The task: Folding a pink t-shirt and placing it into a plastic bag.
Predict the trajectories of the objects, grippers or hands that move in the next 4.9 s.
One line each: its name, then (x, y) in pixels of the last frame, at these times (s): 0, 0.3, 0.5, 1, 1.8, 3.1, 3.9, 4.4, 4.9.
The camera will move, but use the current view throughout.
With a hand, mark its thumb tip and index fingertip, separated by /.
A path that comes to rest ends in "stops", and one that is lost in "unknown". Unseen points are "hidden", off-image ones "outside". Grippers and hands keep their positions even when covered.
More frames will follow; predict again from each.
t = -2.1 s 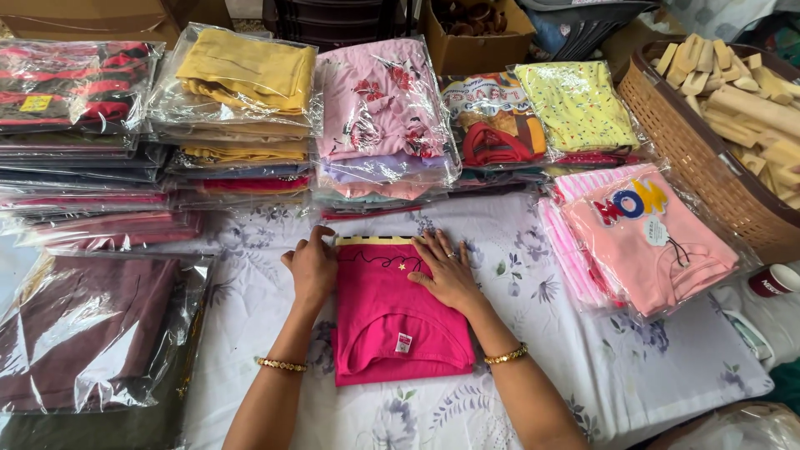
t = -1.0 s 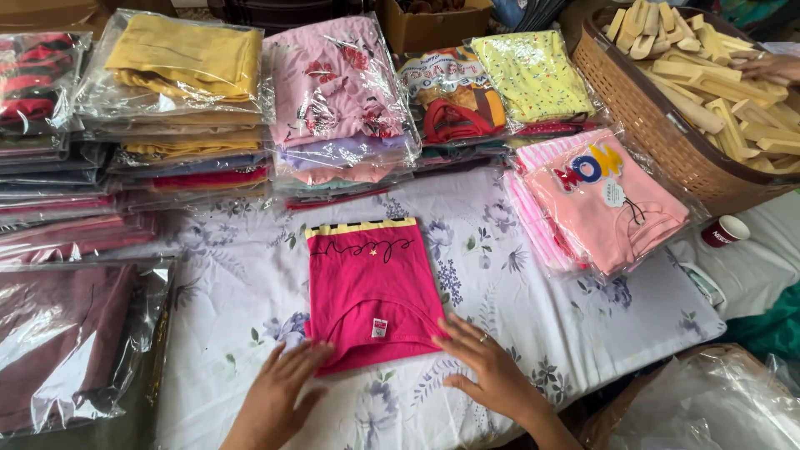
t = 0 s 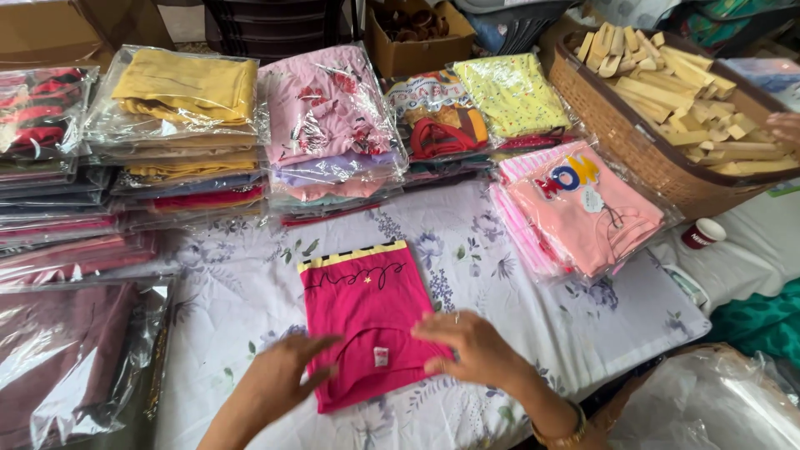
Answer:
magenta t-shirt with yellow trim: (372, 325) (377, 327) (378, 321) (372, 325) (376, 315) (367, 320) (377, 326) (370, 293) (366, 293)
left hand: (328, 380)/(335, 345) (371, 302)/(364, 257) (368, 299)/(364, 256) (349, 428)/(356, 386) (323, 262)/(316, 234) (321, 441)/(328, 414) (327, 268)/(318, 261) (318, 272)/(293, 239) (329, 332)/(331, 300)
right hand: (425, 364)/(417, 333) (364, 321)/(362, 279) (369, 312)/(367, 275) (429, 427)/(420, 361) (388, 254)/(394, 240) (450, 410)/(444, 360) (400, 264)/(405, 244) (398, 260)/(411, 220) (412, 307)/(401, 270)

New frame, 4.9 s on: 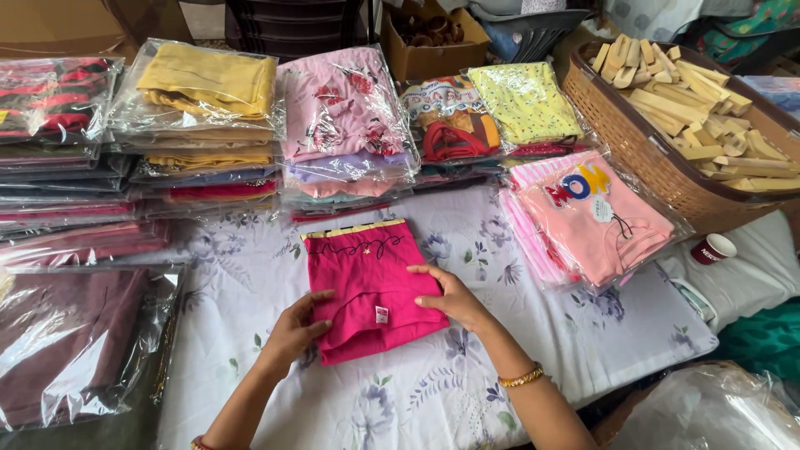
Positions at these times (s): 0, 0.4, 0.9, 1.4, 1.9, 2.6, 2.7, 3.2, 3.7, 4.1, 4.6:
left hand: (333, 326)/(337, 295) (337, 332)/(338, 294) (383, 385)/(379, 320) (348, 264)/(348, 236) (304, 247)/(305, 254) (312, 253)/(307, 241) (313, 253)/(307, 239) (304, 244)/(292, 224) (310, 243)/(300, 224) (316, 250)/(306, 227) (307, 251)/(300, 228)
right hand: (416, 306)/(407, 269) (420, 302)/(413, 274) (409, 373)/(397, 320) (384, 286)/(382, 250) (324, 372)/(311, 340) (326, 369)/(325, 351) (332, 358)/(330, 347) (354, 318)/(359, 312) (365, 314)/(368, 309) (390, 259)/(389, 255) (426, 259)/(427, 239)

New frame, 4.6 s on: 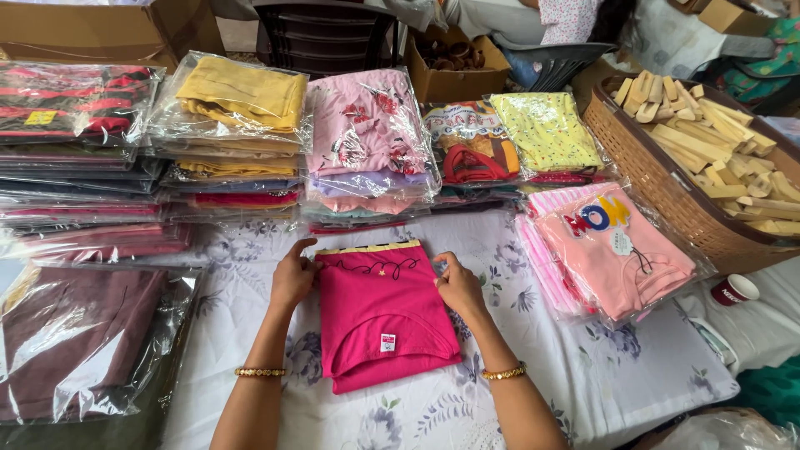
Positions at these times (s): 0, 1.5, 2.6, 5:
left hand: (320, 265)/(314, 241) (376, 288)/(365, 251) (354, 385)/(354, 327) (330, 359)/(290, 310)
right hand: (437, 279)/(439, 259) (381, 291)/(383, 252) (434, 367)/(431, 315) outside

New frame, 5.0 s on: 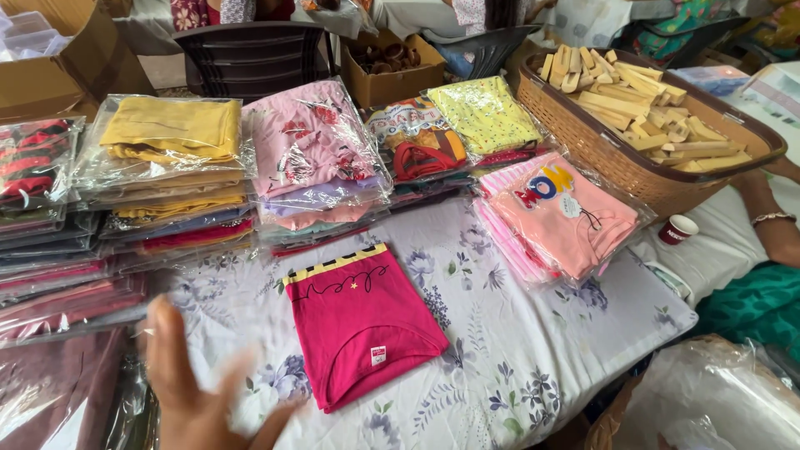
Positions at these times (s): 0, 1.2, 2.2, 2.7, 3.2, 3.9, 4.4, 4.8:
magenta t-shirt with yellow trim: (364, 325) (364, 325) (363, 324) (417, 310) (433, 303) (447, 290) (437, 315) (406, 311)
clear plastic bag: hidden (323, 329) (332, 362) (316, 359) (335, 350) (325, 357) (324, 355) (307, 356)
left hand: (300, 393)/(239, 355) (312, 326)/(296, 277) (306, 326)/(289, 289) (298, 327)/(281, 291) (329, 348)/(318, 305) (331, 347)/(318, 311) (333, 385)/(329, 362) (331, 368)/(328, 363)
right hand: (650, 434)/(670, 435) (327, 327)/(318, 291) (400, 322)/(412, 275) (456, 301)/(449, 268) (425, 350)/(436, 301) (470, 313)/(461, 285) (463, 324)/(446, 292) (438, 329)/(422, 293)

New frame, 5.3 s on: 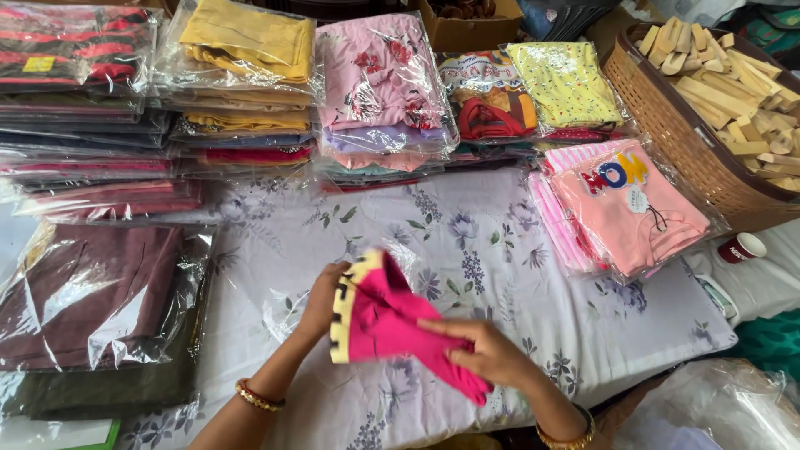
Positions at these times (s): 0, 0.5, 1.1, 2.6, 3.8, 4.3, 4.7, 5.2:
magenta t-shirt with yellow trim: (400, 325) (400, 324) (373, 274) (378, 284) (359, 275) stops
clear plastic bag: (344, 290) (351, 252) (388, 267) (374, 287) (366, 283) (367, 278) (366, 279) (368, 286)
left hand: (362, 295)/(357, 274) (388, 298)/(385, 295) (438, 335)/(440, 319) (423, 386)/(448, 358) (432, 389)/(447, 365) (411, 343)/(409, 321) stops
right hand: (452, 353)/(424, 320) (441, 357)/(417, 317) (410, 330)/(408, 312) (372, 338)/(347, 297) (355, 317)/(333, 281) (361, 279)/(361, 233) (339, 281)/(334, 237) (336, 278)/(332, 230)

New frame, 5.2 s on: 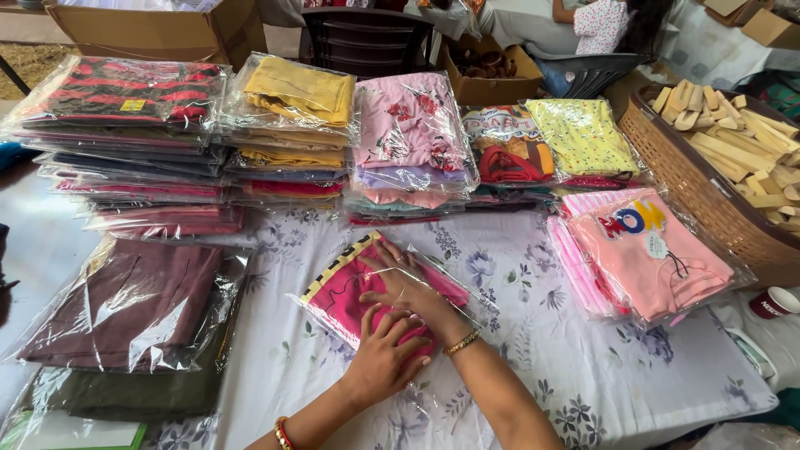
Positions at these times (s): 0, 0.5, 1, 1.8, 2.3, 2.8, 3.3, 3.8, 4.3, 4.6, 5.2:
magenta t-shirt with yellow trim: (384, 297) (386, 301) (402, 311) (397, 307) (383, 288) (375, 291) (376, 282) (376, 277) (377, 292) stops
clear plastic bag: (391, 307) (391, 313) (407, 323) (407, 318) (396, 312) (379, 310) (378, 289) (377, 281) (378, 295) stops
left hand: (428, 359)/(427, 342) (405, 324)/(400, 304) (364, 312)/(349, 271) (330, 289)/(325, 240) (339, 339)/(318, 292) (330, 359)/(320, 311) (322, 365)/(325, 334) (306, 335)/(323, 320) (349, 294)/(349, 273) (377, 284)/(361, 249) (379, 288)/(360, 252)
right hand: (361, 301)/(360, 255) (364, 317)/(351, 281) (405, 340)/(390, 305) (479, 418)/(458, 365) (471, 316)/(470, 296) (453, 345)/(438, 318) (461, 330)/(455, 306) (458, 309)/(463, 311) (403, 328)/(400, 287) (371, 334)/(375, 280) (370, 336)/(372, 284)

